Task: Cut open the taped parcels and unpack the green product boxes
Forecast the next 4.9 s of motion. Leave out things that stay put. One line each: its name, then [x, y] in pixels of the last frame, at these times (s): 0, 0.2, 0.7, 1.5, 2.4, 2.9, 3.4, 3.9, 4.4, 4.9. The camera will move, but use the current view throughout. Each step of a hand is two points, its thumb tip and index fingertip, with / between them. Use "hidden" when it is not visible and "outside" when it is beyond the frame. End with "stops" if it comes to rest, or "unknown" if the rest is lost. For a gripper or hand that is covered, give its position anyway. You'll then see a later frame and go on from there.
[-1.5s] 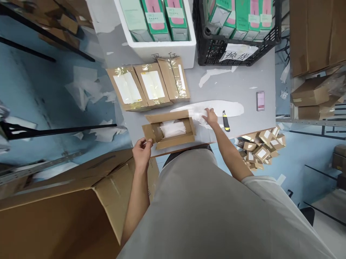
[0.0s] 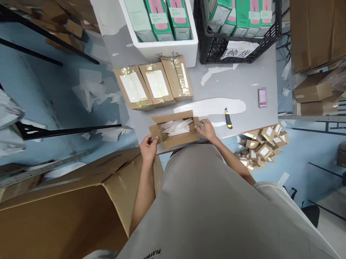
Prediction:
open cardboard box: [175, 129] [171, 136] [188, 137] [258, 151] [276, 155] hidden hidden hidden hidden hidden
clear plastic wrap: [177, 127] [174, 134] [189, 136] [262, 149] hidden hidden hidden hidden hidden hidden
taped parcel with white labels: [132, 87] [132, 87] [132, 87] [132, 87] [132, 87] [132, 87] [137, 84] [130, 82] [144, 118] [204, 125]
left hand: [157, 137]/[155, 137] [153, 147]/[151, 147] [171, 143]/[168, 142] [257, 149]/[249, 145] [266, 150]/[260, 148] [217, 133]/[210, 131] [156, 106]/[144, 101] [150, 91]/[120, 92] [160, 126]/[130, 126] [207, 140]/[199, 124]
right hand: [196, 127]/[196, 124] [192, 135]/[192, 133] [208, 138]/[211, 139] [269, 161]/[266, 163] [276, 154]/[272, 152] [238, 121]/[235, 120] [188, 120]/[189, 119] [196, 124]/[197, 123] [203, 125]/[203, 123] [215, 128]/[214, 123]

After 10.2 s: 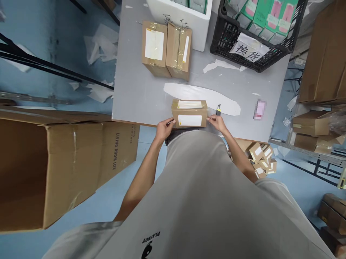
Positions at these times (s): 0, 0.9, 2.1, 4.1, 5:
taped parcel with white labels: [189, 114] [188, 115] [207, 117] [179, 119] [188, 114]
left hand: [175, 121]/[176, 119] [171, 119]/[172, 119] [213, 134]/[217, 125] unknown
right hand: [204, 118]/[205, 120] [204, 117]/[204, 119] [219, 119]/[216, 120] [177, 132]/[171, 128] [201, 119]/[202, 121]

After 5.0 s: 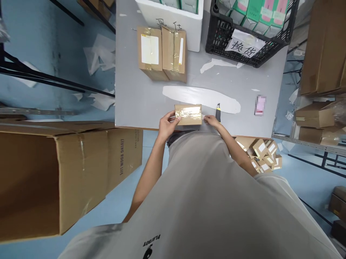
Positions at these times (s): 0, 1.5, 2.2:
left hand: [181, 117]/[177, 111] [172, 117]/[169, 115] [181, 116]/[179, 113]

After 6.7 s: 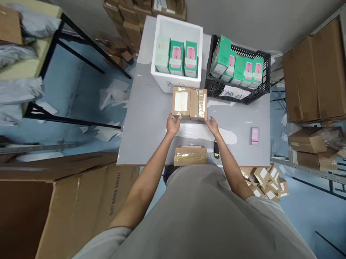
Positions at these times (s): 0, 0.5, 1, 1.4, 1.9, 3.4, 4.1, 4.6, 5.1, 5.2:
taped parcel with white labels: [190, 155] [192, 154] [200, 149] [203, 147] [203, 145] [198, 147] [201, 147] [201, 148] [191, 148] [190, 148]
yellow and black utility knife: [216, 150] [217, 147] [216, 150] [215, 149] [207, 145] [185, 159] [206, 157] [222, 154] [233, 152] [226, 152]
right hand: [204, 119]/[209, 117] [214, 148]/[218, 144] [216, 141]/[216, 142] [218, 139]/[219, 140] [215, 135]/[216, 134] [197, 150]/[196, 146] [214, 146]/[213, 146] [223, 147]/[222, 145] [231, 146]/[233, 146] [221, 147]/[226, 148]

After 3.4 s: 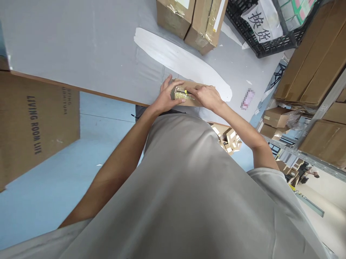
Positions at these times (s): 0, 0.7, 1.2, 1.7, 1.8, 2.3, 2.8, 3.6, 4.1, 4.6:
taped parcel with white labels: [187, 93] [190, 94] [190, 95] [177, 91] [175, 90] [188, 92] [197, 93] stops
yellow and black utility knife: [190, 91] [210, 96] [221, 100] [233, 103] [227, 97] [221, 97] [223, 96] [197, 104] [195, 102] [190, 103]
left hand: [187, 102]/[181, 86] [186, 102]/[180, 84] [185, 102]/[178, 84] [164, 95]/[156, 78] [161, 95]/[152, 77] [171, 100]/[165, 86] [187, 83]/[182, 78] [185, 87]/[184, 78] stops
right hand: [188, 95]/[186, 90] [211, 97]/[207, 96] [219, 101]/[216, 100] [226, 104]/[228, 105] [217, 101]/[220, 104] [202, 94]/[209, 100] [207, 94]/[213, 99] [193, 109]/[192, 95] [189, 108]/[189, 94] [189, 109]/[190, 98]

